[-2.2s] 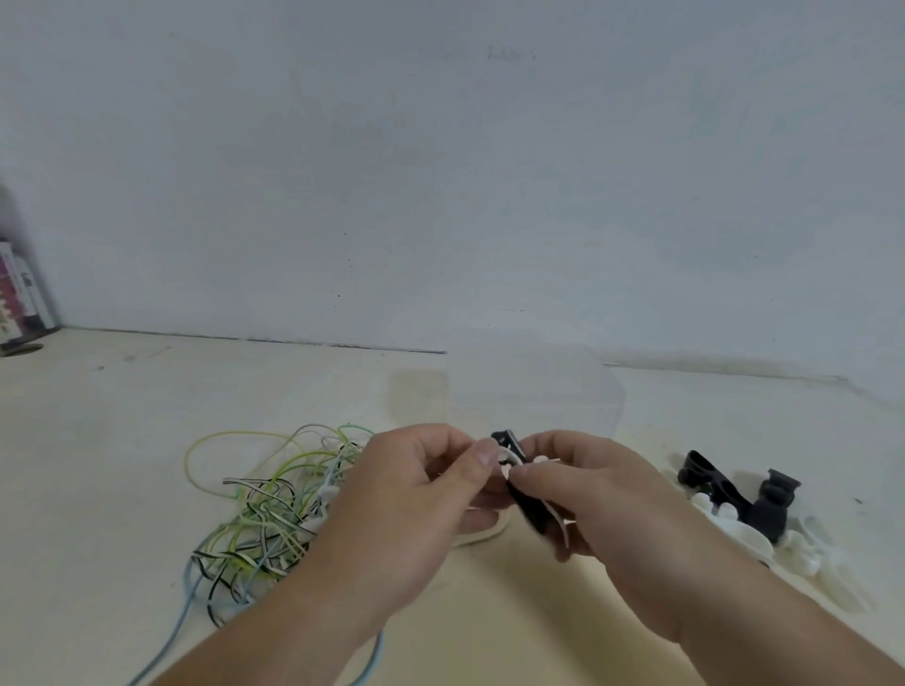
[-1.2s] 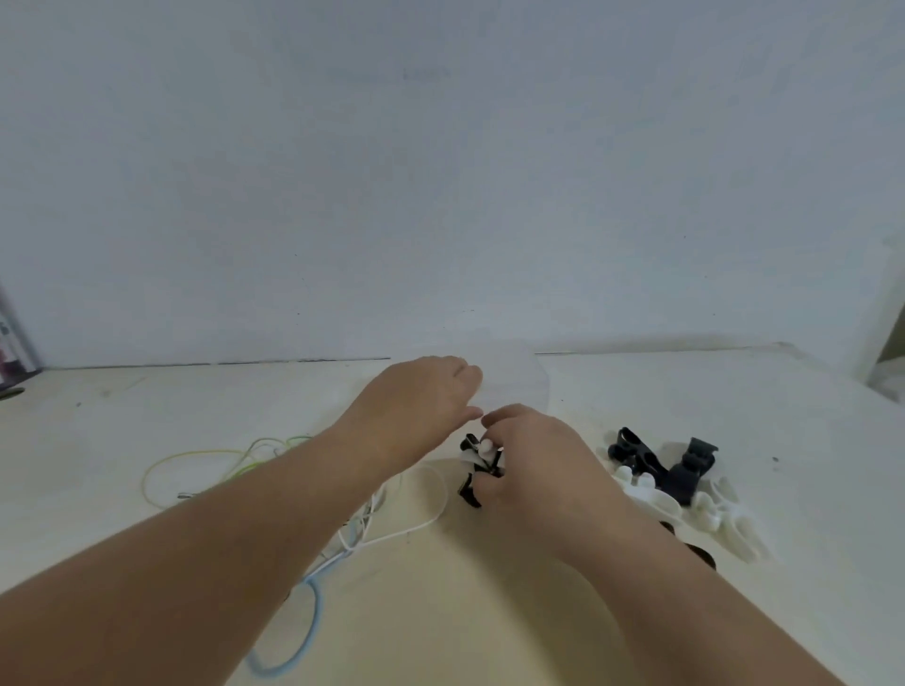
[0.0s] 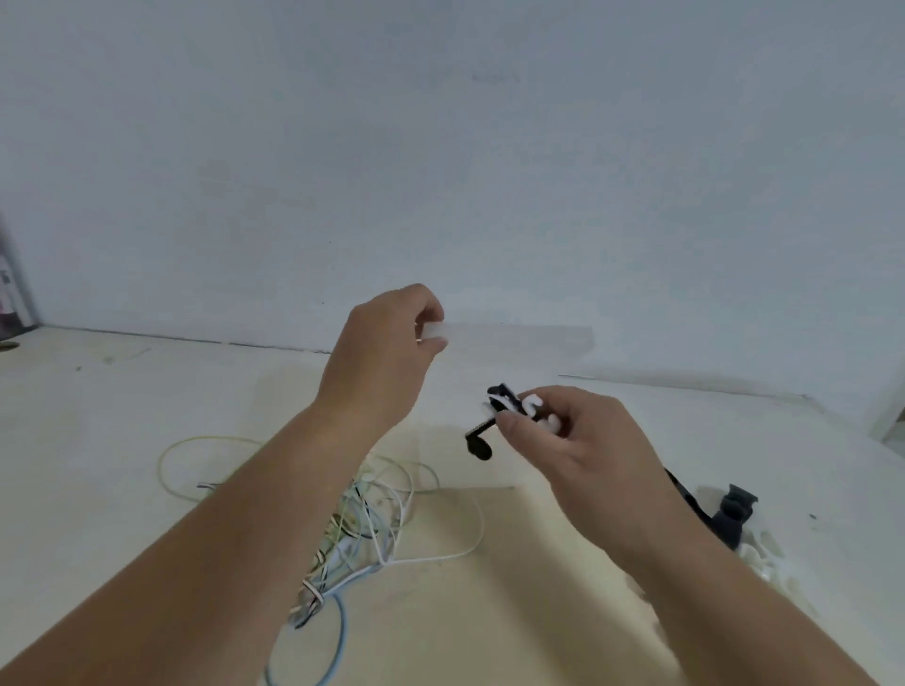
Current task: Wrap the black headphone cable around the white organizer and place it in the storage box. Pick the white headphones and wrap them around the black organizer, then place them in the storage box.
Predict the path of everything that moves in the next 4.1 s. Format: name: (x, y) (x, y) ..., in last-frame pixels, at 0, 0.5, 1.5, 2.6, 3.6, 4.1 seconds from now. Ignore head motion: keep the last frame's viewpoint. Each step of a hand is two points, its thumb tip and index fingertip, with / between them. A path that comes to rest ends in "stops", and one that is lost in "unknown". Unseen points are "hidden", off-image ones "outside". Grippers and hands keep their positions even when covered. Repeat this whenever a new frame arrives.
black-and-white organizer wound with earphones: (506, 416) (457, 426) (442, 439) stops
translucent storage box lid: (509, 345) (506, 336) (503, 369) stops
tangled bunch of colored earphones: (344, 535) (344, 535) (344, 535) (322, 495) (335, 515) (290, 519)
white earphones: (441, 552) (441, 552) (416, 559) (471, 469) (537, 401) (561, 542)
left hand: (441, 334)/(440, 322) (441, 329)/(442, 317) (411, 385)/(425, 383) (302, 383)/(295, 411) (355, 462)/(359, 448) (241, 434)/(293, 408)
right hand: (501, 409)/(533, 442) (444, 408)/(482, 413) (451, 536)/(441, 522) (524, 433)/(550, 445) (571, 372)/(574, 414) (551, 413)/(579, 452)

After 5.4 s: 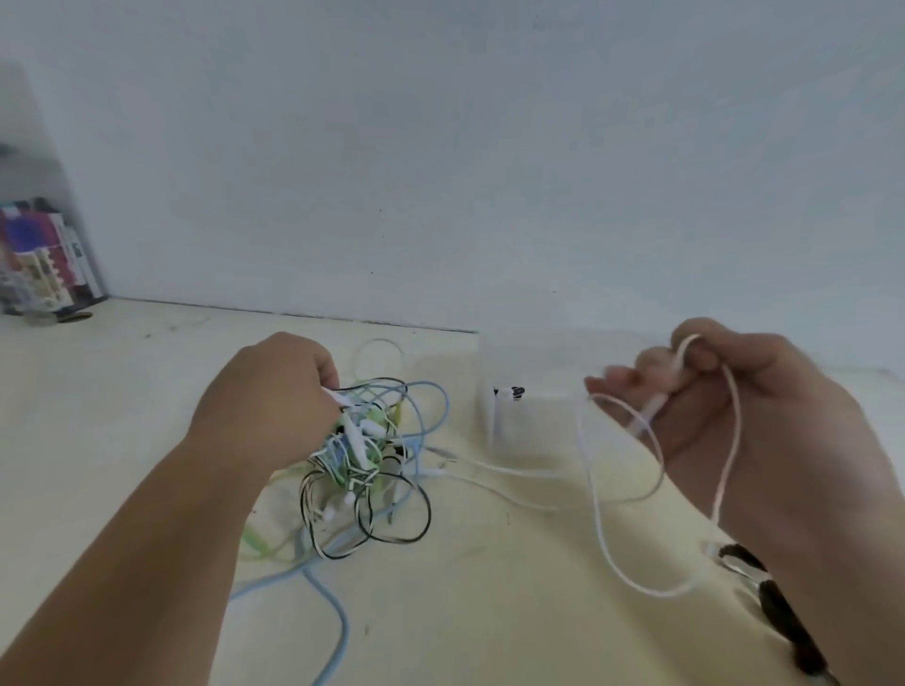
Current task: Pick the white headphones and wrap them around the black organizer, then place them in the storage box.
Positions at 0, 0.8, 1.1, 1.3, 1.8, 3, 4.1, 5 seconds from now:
tangled bunch of colored earphones: (353, 455) (343, 486) (364, 532) (388, 470) (367, 464) (400, 491) (436, 501) (469, 528)
white earphones: (643, 474) (472, 500) (450, 498) (579, 488) (664, 512) (636, 457) (649, 501) (643, 512)
left hand: (312, 398)/(335, 399) (454, 444)/(455, 436) (444, 511)/(424, 435) (406, 483)/(406, 424) (332, 396)/(356, 388) (481, 465)/(482, 397) (470, 370)/(436, 427) (526, 478)/(518, 435)
right hand: (705, 337)/(723, 366) (493, 520)/(458, 475) (514, 486)/(511, 503) (576, 393)/(568, 420) (575, 438)/(606, 442) (681, 327)/(687, 334) (664, 366)/(684, 399) (585, 384)/(585, 404)

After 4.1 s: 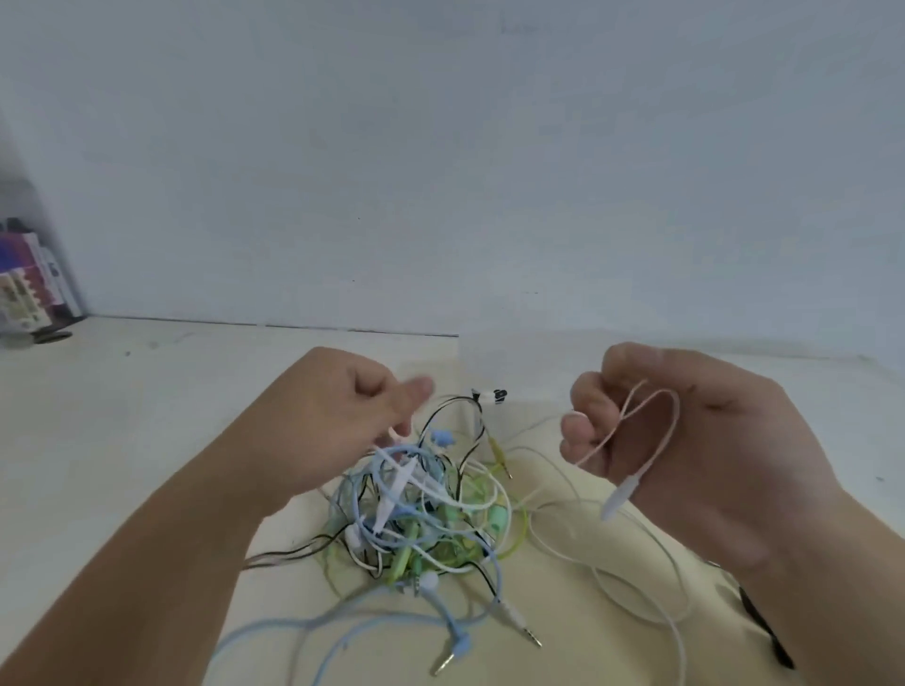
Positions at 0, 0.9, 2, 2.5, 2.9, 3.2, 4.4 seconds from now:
tangled bunch of colored earphones: (413, 509) (449, 535) (394, 507) (388, 503) (402, 450) (399, 477) (406, 490)
white earphones: (615, 502) (608, 513) (593, 555) (529, 472) (613, 502) (617, 496) (621, 495)
left hand: (441, 376)/(410, 435) (501, 483)/(493, 440) (409, 388)/(448, 380) (448, 393)/(437, 420) (383, 396)/(374, 379) (308, 359)/(308, 345) (449, 407)/(442, 406)
right hand: (626, 365)/(647, 398) (549, 387)/(550, 407) (524, 462)/(524, 409) (477, 485)/(496, 518) (601, 375)/(578, 397) (652, 350)/(683, 383) (673, 344)/(694, 368)

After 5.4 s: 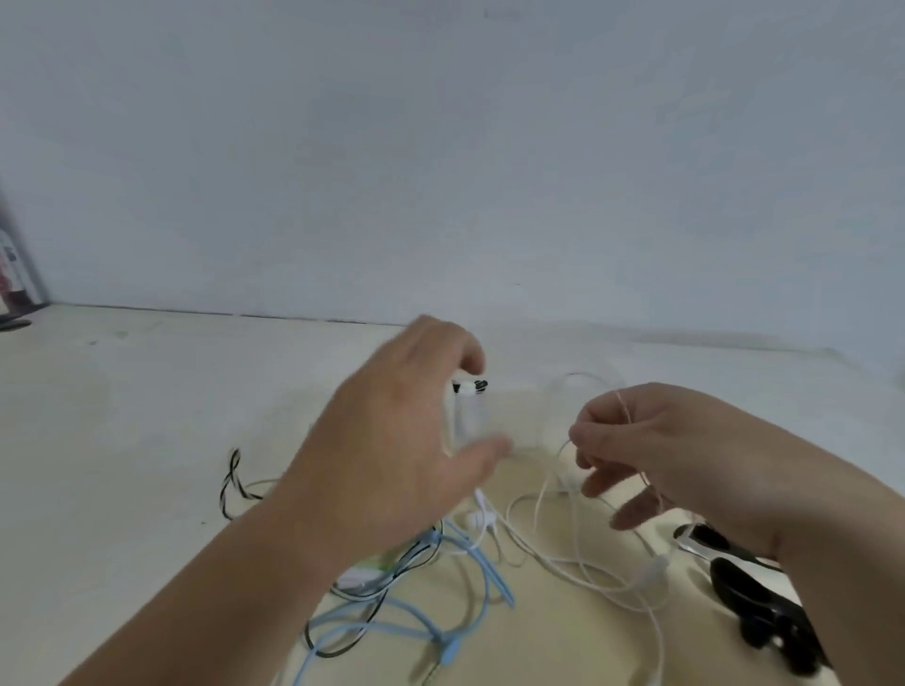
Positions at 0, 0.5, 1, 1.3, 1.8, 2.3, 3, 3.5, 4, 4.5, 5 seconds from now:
white earphones: (583, 537) (578, 547) (578, 542) (640, 556) (547, 533) (557, 540) (553, 535) (560, 544) (564, 545) stops
black cable organizer with white back: (764, 615) (764, 615) (764, 615) (764, 615) outside (481, 360) (511, 406) (521, 416) (487, 390) (510, 424) (528, 440)
left hand: (518, 441)/(491, 375) (486, 472)/(467, 419) (476, 377)/(484, 394) (624, 490)/(650, 449) outside/(802, 629) (450, 335)/(475, 335) (512, 362)/(511, 345) (536, 438)/(530, 399) (505, 403)/(490, 377) (513, 436)/(523, 404) (535, 464)/(547, 419)
right hand: (566, 432)/(584, 474) (574, 441)/(596, 478) (637, 406)/(646, 425) (627, 394)/(628, 416) (611, 403)/(605, 437) (583, 411)/(581, 440) (546, 399)/(554, 421) (554, 376)/(553, 402) (777, 291)/(760, 309) (695, 309)/(704, 297) (591, 373)/(613, 423)

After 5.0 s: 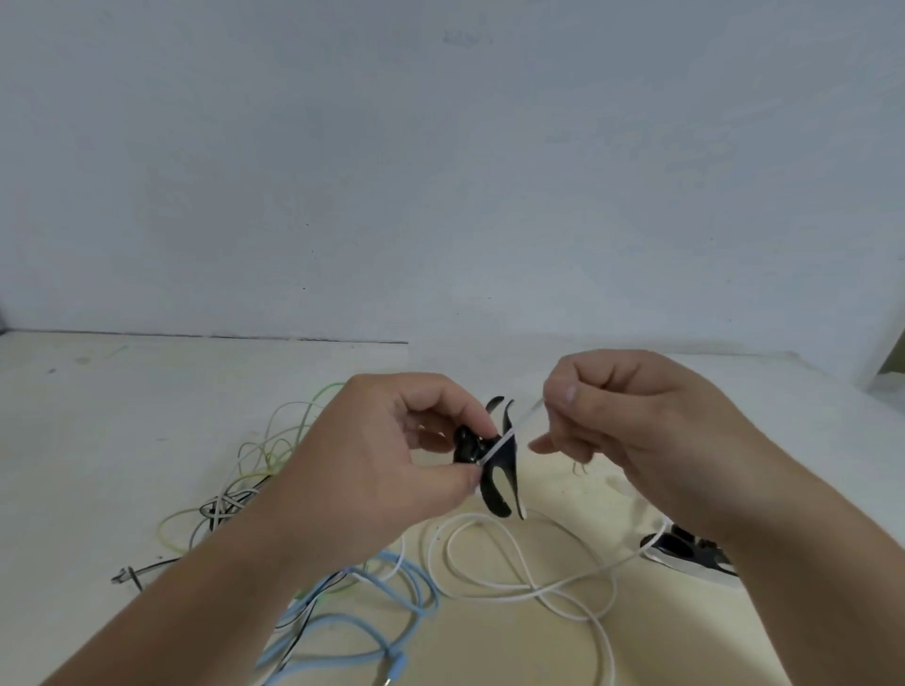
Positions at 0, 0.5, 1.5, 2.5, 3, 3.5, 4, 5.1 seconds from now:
black cable organizer with white back: (495, 455) (513, 477) (450, 414) (450, 416) (514, 451) (467, 394) (454, 418) (452, 406)
left hand: (493, 482)/(502, 437) (503, 498)/(514, 456) (444, 442)/(454, 408) (443, 440)/(452, 397) (498, 491)/(499, 437) (472, 434)/(447, 390) (455, 443)/(462, 409) (447, 435)/(445, 380)
right hand: (544, 389)/(567, 437) (542, 368)/(555, 416) (489, 452)/(497, 507) (495, 452)/(502, 506) (535, 373)/(539, 422) (486, 457)/(491, 516) (489, 465)/(501, 514) (486, 467)/(482, 499)

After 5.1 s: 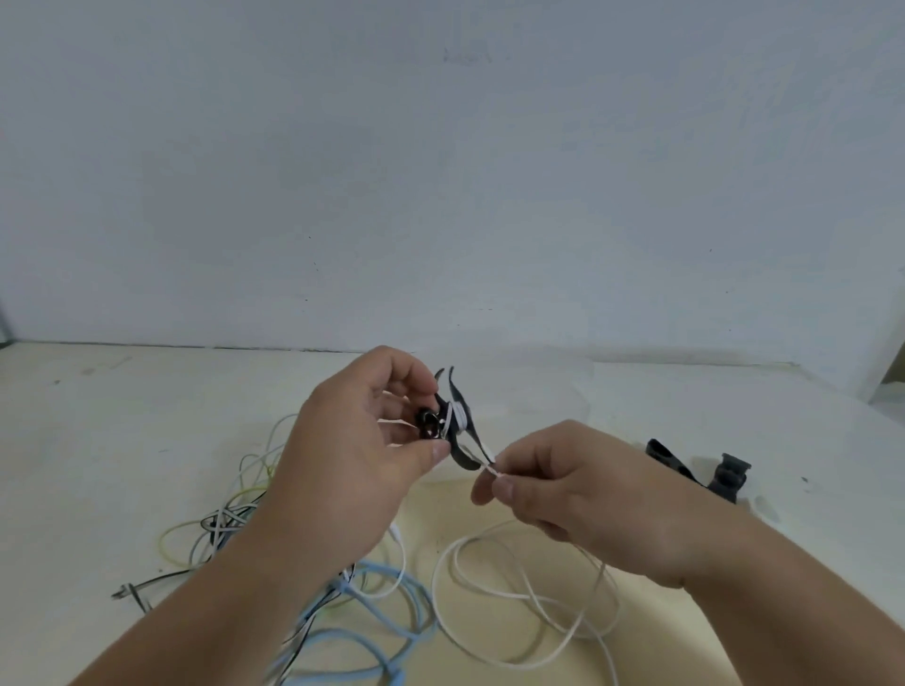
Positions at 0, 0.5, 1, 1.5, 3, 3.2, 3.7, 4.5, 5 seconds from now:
white earphones: (523, 583) (519, 550) (544, 521) (533, 519) (520, 519) (509, 517) (498, 519) (528, 483) (486, 418)
black cable organizer with white back: (451, 420) (464, 459) (513, 482) (503, 438) (503, 453) (479, 419) (461, 423) (519, 483) (477, 410)
left hand: (447, 448)/(443, 394) (460, 479)/(484, 440) (501, 511)/(509, 456) (501, 475)/(484, 423) (501, 494)/(483, 420) (478, 461)/(454, 403) (461, 457)/(468, 394) (509, 521)/(515, 410) (481, 461)/(447, 374)
right hand: (485, 481)/(481, 512) (500, 448)/(523, 490) (533, 384)/(547, 441) (504, 442)/(522, 503) (523, 426)/(532, 479) (507, 454)/(511, 517) (494, 477)/(518, 544) (534, 394)/(541, 438) (485, 471)/(497, 534)

